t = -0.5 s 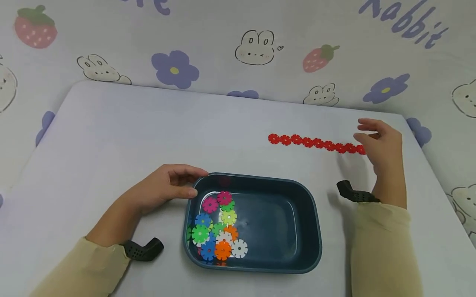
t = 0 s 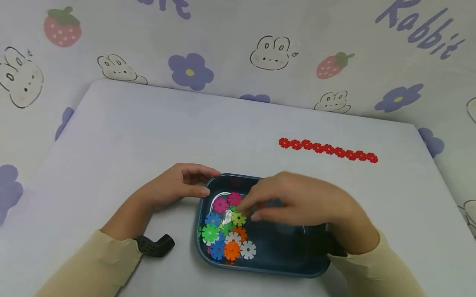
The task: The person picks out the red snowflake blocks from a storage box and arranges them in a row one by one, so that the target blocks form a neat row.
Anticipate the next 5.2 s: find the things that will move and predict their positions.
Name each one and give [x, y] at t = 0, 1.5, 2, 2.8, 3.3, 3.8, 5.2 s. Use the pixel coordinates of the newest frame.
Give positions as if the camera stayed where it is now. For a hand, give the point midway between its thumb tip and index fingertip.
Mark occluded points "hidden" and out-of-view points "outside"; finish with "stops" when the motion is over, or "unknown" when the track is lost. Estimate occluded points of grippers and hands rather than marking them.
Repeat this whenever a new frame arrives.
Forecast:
red snowflake block: hidden [225, 210] [277, 122] [274, 144] stops
right hand: [250, 210] [226, 210] [275, 127] [273, 145] [275, 141] [304, 136] [305, 149]

